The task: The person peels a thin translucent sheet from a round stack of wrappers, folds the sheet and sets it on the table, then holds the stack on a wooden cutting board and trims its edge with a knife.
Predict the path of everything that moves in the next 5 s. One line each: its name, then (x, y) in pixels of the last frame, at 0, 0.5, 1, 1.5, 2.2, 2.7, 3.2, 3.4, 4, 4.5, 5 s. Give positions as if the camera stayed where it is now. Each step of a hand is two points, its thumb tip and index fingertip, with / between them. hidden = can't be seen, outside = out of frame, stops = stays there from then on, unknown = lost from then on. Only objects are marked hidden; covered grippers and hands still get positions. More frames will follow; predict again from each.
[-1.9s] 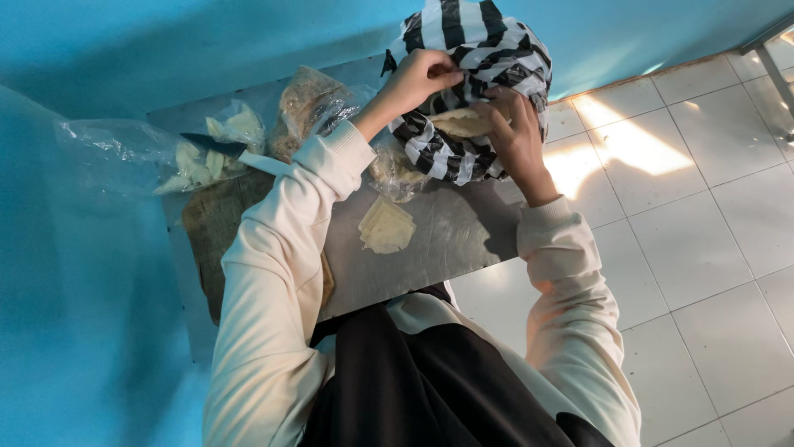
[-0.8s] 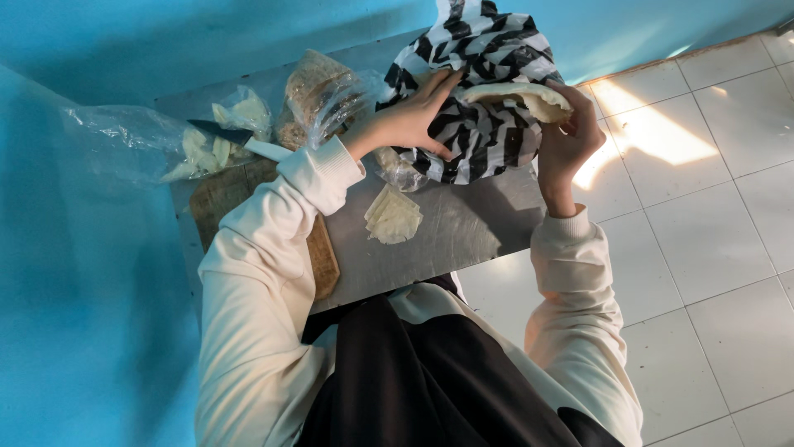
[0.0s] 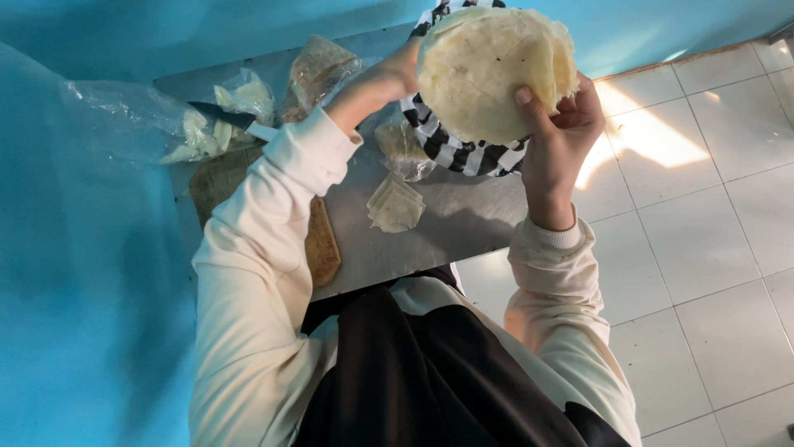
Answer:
black-and-white striped plastic bag: (462, 149) (495, 71) stops
round stack of wrappers: (494, 75) (390, 141) (299, 201) (307, 215) (324, 225) (319, 228) (321, 228) (329, 228) (353, 226) (359, 219) (367, 213)
left hand: (472, 72)/(483, 41) (349, 179)/(378, 152) (265, 224)/(285, 175) (277, 245)/(296, 190) (303, 246)/(335, 197) (305, 251)/(329, 197) (311, 272)/(331, 195) (313, 273)/(320, 202) (304, 249)/(310, 193) (277, 271)/(348, 205) (331, 255)/(354, 206)
right hand: (523, 90)/(548, 64) (432, 147)/(449, 135) (359, 230)/(335, 229) (367, 266)/(354, 254) (373, 273)/(357, 261) (366, 284)/(358, 267) (374, 283)/(364, 262) (377, 213)/(368, 163) (366, 211)/(345, 184) (368, 199)/(364, 142) (346, 204)/(319, 155)

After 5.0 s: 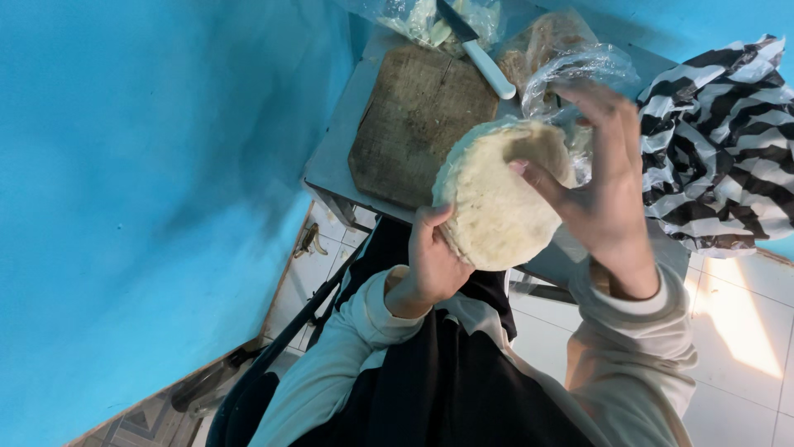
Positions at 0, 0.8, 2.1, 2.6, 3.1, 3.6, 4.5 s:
round stack of wrappers: (501, 194) (446, 166) (424, 175) (427, 176) (423, 175) (425, 173) (437, 159)
left hand: (444, 207)/(489, 182) (461, 239)/(478, 210) (457, 247)/(460, 214) (459, 237)/(461, 191) (463, 246)/(459, 219) (460, 236)/(457, 193) (431, 216)/(456, 178)
right hand: (520, 167)/(560, 100) (464, 217)/(472, 202) (460, 230)/(461, 202) (464, 209)/(465, 194) (464, 219)/(463, 200) (466, 204)/(463, 187) (447, 205)/(451, 177)

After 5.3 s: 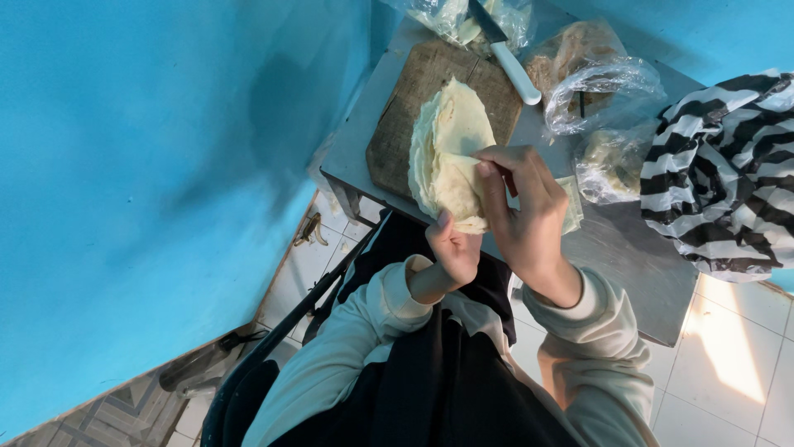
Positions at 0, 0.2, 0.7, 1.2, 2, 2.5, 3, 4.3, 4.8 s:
thin translucent wrapper sheet: (460, 181) (459, 180) (464, 185) (464, 187) (487, 160) (489, 165) (496, 164) (504, 161) (524, 155)
left hand: (443, 213)/(467, 175) (444, 214)/(466, 173) (443, 216)/(461, 171) (438, 220)/(457, 161) (457, 180)/(460, 147) (446, 177)/(453, 142) (447, 179)/(457, 146) (423, 184)/(445, 147) (421, 190)/(435, 151)
right hand: (486, 163)/(487, 156) (483, 166)/(492, 154) (464, 170)/(480, 142) (476, 161)/(480, 153) (480, 157)/(498, 149) (502, 152)/(510, 155) (519, 146)/(520, 155) (536, 144)/(537, 153) (569, 149)/(571, 158)

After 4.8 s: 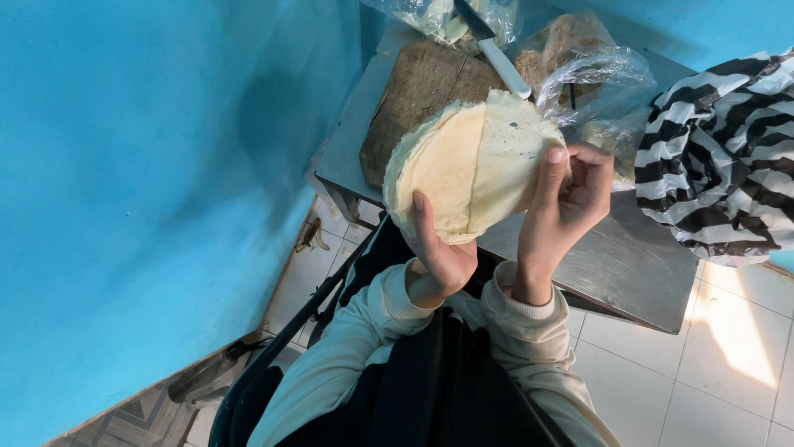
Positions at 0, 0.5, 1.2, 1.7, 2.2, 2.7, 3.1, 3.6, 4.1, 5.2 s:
round stack of wrappers: (440, 173) (448, 174) (469, 190) (457, 179) (312, 161) (310, 168) (317, 165) (399, 152) (448, 161) (464, 175)
thin translucent wrapper sheet: (514, 156) (544, 155) (592, 182) (611, 169) (573, 129) (442, 108) (441, 127) (445, 126) (451, 123) (451, 123)
left hand: (414, 198)/(426, 157) (413, 193)/(427, 154) (424, 174)/(450, 153) (406, 175)/(426, 149) (272, 197)/(273, 156) (268, 204)/(269, 168) (277, 199)/(280, 165) (326, 192)/(358, 144) (409, 211)/(444, 167) (400, 229)/(428, 166)
right hand: (558, 148)/(560, 157) (603, 143)/(601, 155) (652, 142)/(662, 154) (694, 137)/(704, 150) (579, 88)/(587, 83) (433, 152)/(437, 136) (469, 146)/(470, 115) (492, 155)/(486, 140) (444, 224)/(459, 194) (503, 147)/(491, 126)

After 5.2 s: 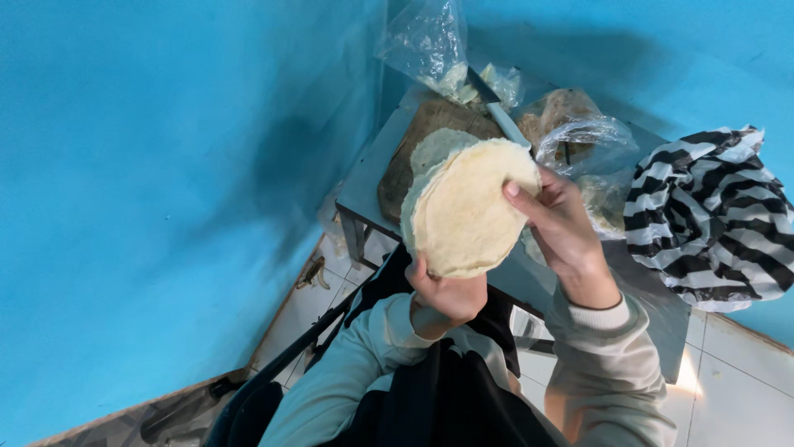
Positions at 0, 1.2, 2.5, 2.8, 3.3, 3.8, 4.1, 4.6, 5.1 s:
round stack of wrappers: (473, 209) (467, 184) (441, 183) (436, 185) (445, 178) (440, 178) (439, 186) stops
left hand: (411, 254)/(440, 201) (429, 234)/(463, 202) (419, 239)/(457, 218) (410, 239)/(444, 206) (420, 238)/(457, 218) (419, 241)/(448, 199) (411, 249)/(442, 198) (408, 222)/(432, 189) (416, 228)/(426, 192)
right hand: (508, 185)/(497, 169) (455, 249)/(474, 213) (444, 245)/(454, 216) (448, 234)/(453, 213) (442, 230)/(452, 208) (434, 219)/(452, 197) (440, 198)/(452, 194) (450, 199)/(460, 197) (429, 202)/(456, 190)

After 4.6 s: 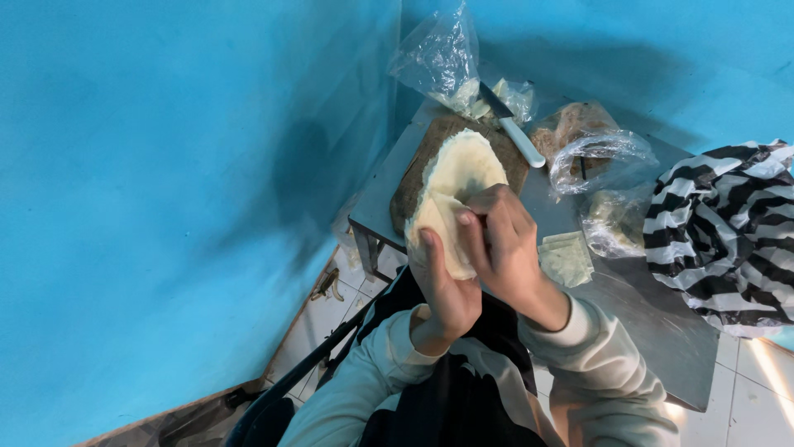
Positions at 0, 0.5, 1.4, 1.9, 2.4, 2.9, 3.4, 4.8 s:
round stack of wrappers: (454, 199) (448, 200) (434, 207) (429, 211) (441, 206) (409, 199) (340, 197) (356, 196)
thin translucent wrapper sheet: (450, 221) (453, 221) (457, 206) (461, 206) (499, 196) (538, 186) (509, 142) (453, 165)
left hand: (421, 236)/(445, 202) (429, 243)/(439, 206) (405, 252)/(410, 208) (390, 250)/(404, 206) (398, 226)/(409, 192) (353, 222)/(367, 187) (300, 227)/(304, 193) (316, 222)/(321, 197)
right hand: (463, 214)/(473, 212) (442, 218)/(469, 206) (468, 184)/(468, 186) (474, 171)/(485, 178) (527, 154)/(543, 160) (592, 127)/(605, 140) (500, 102)/(515, 94) (451, 170)/(456, 152)

